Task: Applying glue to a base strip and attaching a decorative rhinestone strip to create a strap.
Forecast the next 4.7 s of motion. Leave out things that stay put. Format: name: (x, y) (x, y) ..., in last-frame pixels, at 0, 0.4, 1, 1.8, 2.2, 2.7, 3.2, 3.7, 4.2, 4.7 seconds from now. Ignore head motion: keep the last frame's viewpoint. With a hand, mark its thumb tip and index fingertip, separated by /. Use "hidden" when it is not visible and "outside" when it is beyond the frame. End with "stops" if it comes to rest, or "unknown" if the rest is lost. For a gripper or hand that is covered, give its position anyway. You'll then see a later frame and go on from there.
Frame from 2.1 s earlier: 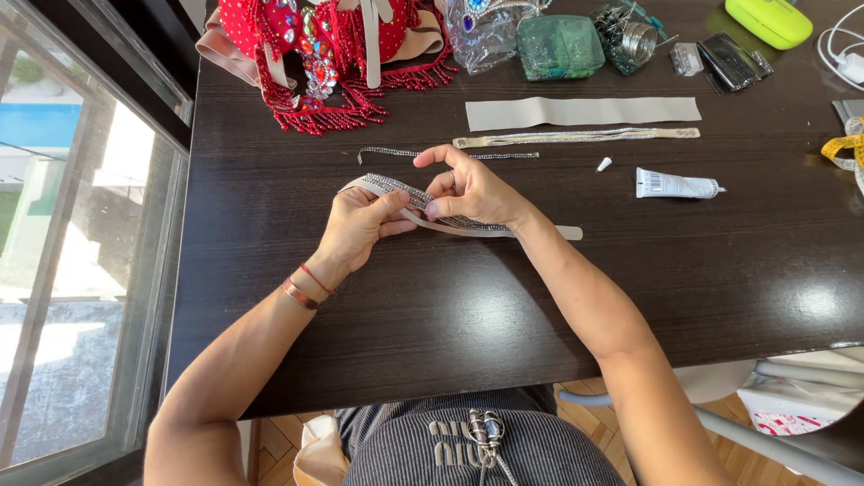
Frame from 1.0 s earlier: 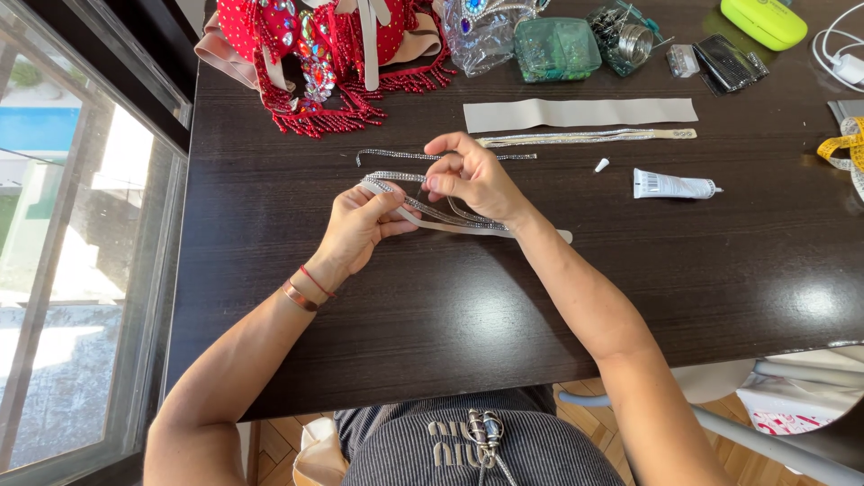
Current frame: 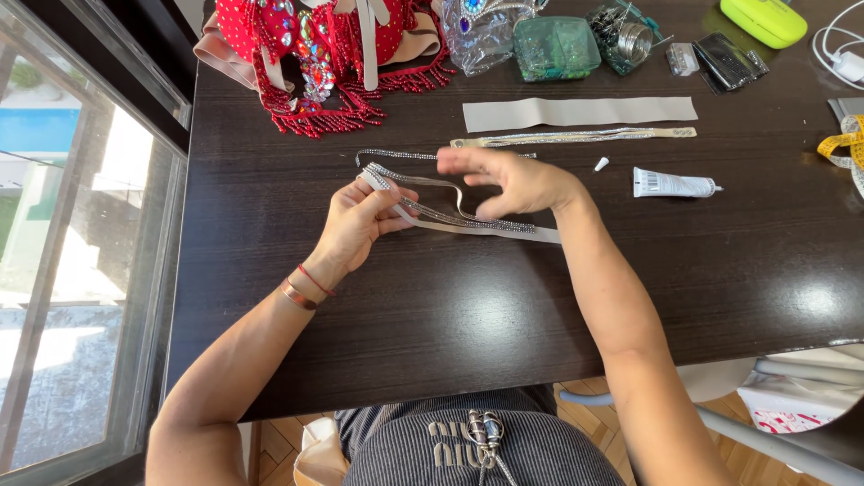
beige strap with rhinestone rows: (435, 219) (431, 218) (440, 192) (443, 187) (445, 192) (450, 196) (450, 197) (445, 196) stops
left hand: (400, 192)/(399, 193) (408, 190)/(404, 187) (440, 162)/(435, 155) (446, 154)/(441, 155) (450, 170)/(443, 157) (454, 179)/(441, 145) (455, 187)/(437, 141) (446, 181)/(421, 134) (443, 187)/(413, 131) (438, 177)/(397, 119)
right hand: (475, 220)/(439, 153) (491, 133)/(488, 178) (442, 206)/(437, 201) (443, 202)/(440, 199) (449, 207)/(444, 203) (458, 225)/(453, 209) (458, 222)/(454, 212) (464, 234)/(459, 220) (467, 242)/(460, 224) (481, 242)/(472, 228)

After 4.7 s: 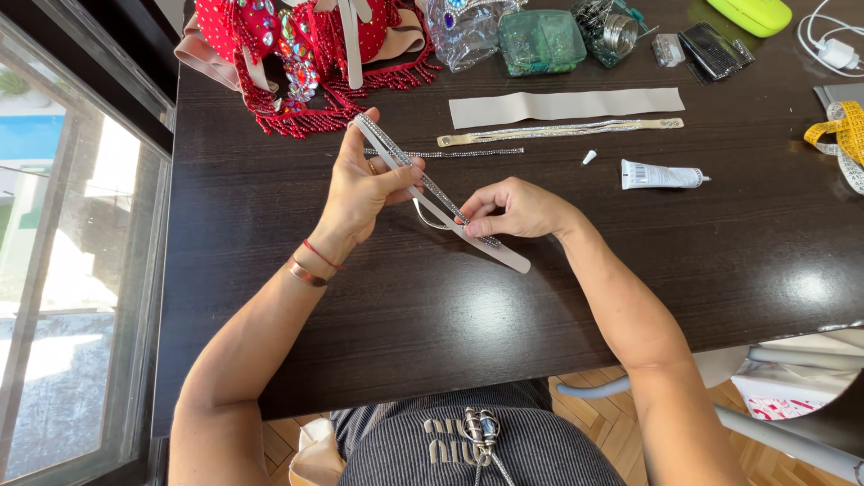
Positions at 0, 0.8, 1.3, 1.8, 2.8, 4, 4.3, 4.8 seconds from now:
beige strap with rhinestone rows: (424, 190) (411, 216) (401, 228) (427, 242) (432, 224) stops
left hand: (421, 173)/(379, 115) (383, 176)/(359, 152) (320, 177)/(311, 189) (322, 220)/(322, 201) (305, 236)/(287, 233) (422, 284)/(392, 213) (382, 266)/(357, 213) (352, 264)/(329, 231)
right hand: (468, 237)/(459, 224) (478, 242)/(468, 200) (506, 279)/(496, 235) (548, 244)/(541, 213) (559, 216)/(567, 187) (481, 287)/(498, 207) (546, 229)/(548, 195) (550, 228)/(540, 215)

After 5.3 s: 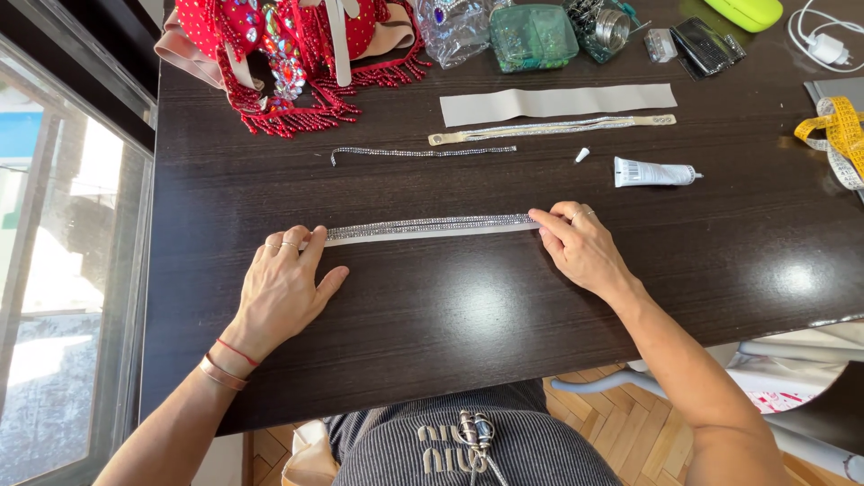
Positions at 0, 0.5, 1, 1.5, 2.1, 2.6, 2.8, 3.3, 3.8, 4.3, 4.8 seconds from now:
glue tube: (655, 173) (655, 173) (655, 173) (646, 173) (370, 189) (362, 209) stops
left hand: (344, 268)/(321, 232) (346, 271)/(320, 230) (341, 259)/(313, 216) (295, 244)/(269, 250) (304, 260)/(304, 255) stops
right hand: (544, 228)/(532, 214) (538, 238)/(528, 216) (606, 200)/(589, 184) (666, 173)/(645, 163) (352, 212)/(361, 186) (344, 228)/(352, 203) stops

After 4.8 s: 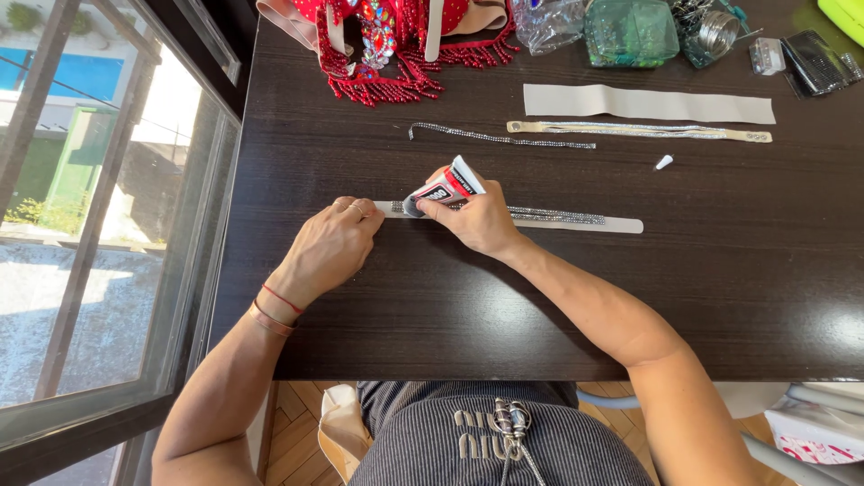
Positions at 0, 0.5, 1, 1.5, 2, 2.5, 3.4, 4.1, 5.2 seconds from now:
beige strap with rhinestone rows: (510, 216) (513, 215) (519, 217) (522, 217) (531, 217) (533, 217) (537, 217) (433, 209) (440, 209)
glue tube: (447, 188) (448, 188) (453, 186) (454, 189) (461, 187) (460, 186) (467, 186) (476, 185) (484, 189)
right hand: (417, 203)/(427, 182) (421, 204)/(431, 183) (427, 201)/(436, 181) (427, 204)/(437, 183) (435, 203)/(445, 184) (436, 202)/(445, 181) (441, 201)/(450, 182) (451, 202)/(461, 182) (460, 205)/(469, 185)

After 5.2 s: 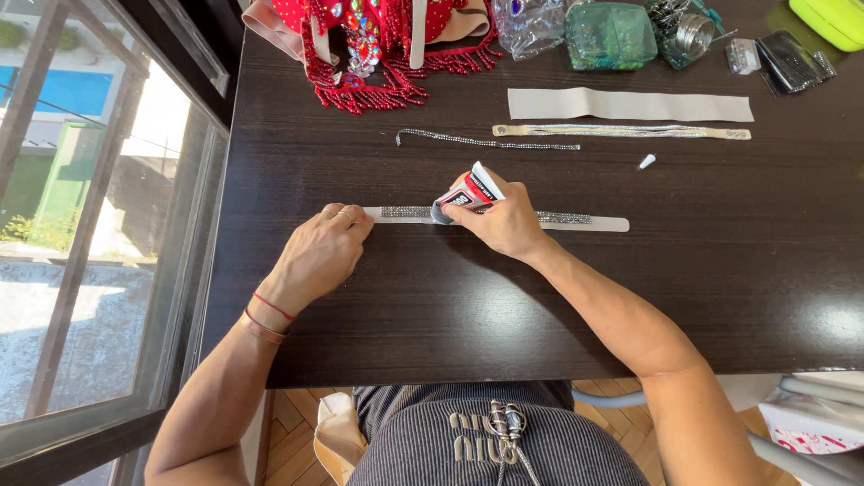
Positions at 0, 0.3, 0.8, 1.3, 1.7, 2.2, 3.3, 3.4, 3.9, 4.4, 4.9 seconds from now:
beige strap with rhinestone rows: (428, 215) (430, 215) (435, 215) (436, 215) (446, 215) (448, 216) (462, 216) (462, 215) (469, 216) (469, 217) (477, 215)
glue tube: (468, 193) (472, 193) (478, 193) (479, 193) (488, 193) (490, 196) (507, 196) (506, 197) (513, 196) (512, 200) (524, 201)
right hand: (447, 209)/(455, 190) (448, 209)/(456, 190) (455, 207)/(464, 189) (457, 208)/(466, 190) (466, 208)/(475, 189) (469, 208)/(478, 191) (486, 209)/(496, 192) (484, 209)/(494, 193) (493, 208)/(503, 191) (493, 211)/(503, 194) (503, 212)/(515, 195)

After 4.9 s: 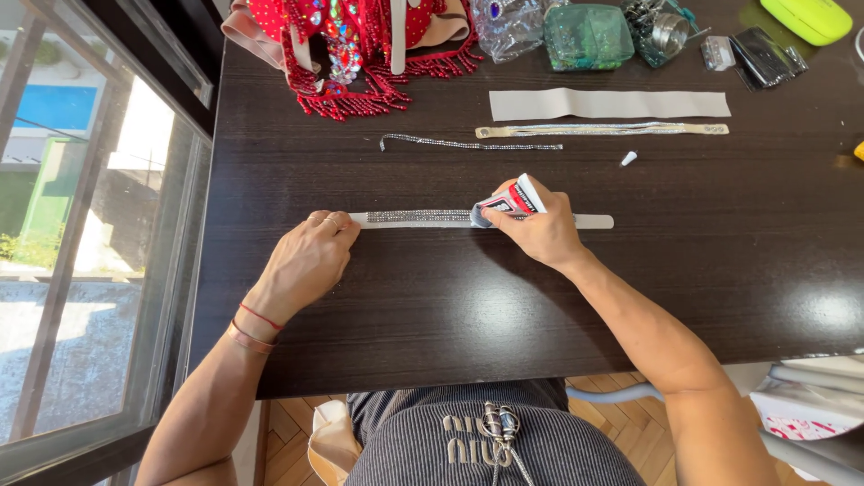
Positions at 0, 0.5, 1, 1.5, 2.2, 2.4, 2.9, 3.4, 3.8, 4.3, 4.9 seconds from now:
glue tube: (509, 201) (517, 202) (524, 203) (535, 204) (540, 206) (550, 205) (553, 204) (558, 205) (564, 205) (570, 207) (578, 206)
right hand: (488, 213)/(499, 196) (495, 211)/(507, 194) (503, 212)/(515, 197) (512, 213)/(526, 197) (517, 214)/(531, 199) (526, 213)/(540, 197) (530, 213)/(544, 196) (532, 214)/(546, 200) (540, 214)/(555, 198) (545, 214)/(559, 199) (552, 214)/(567, 200)

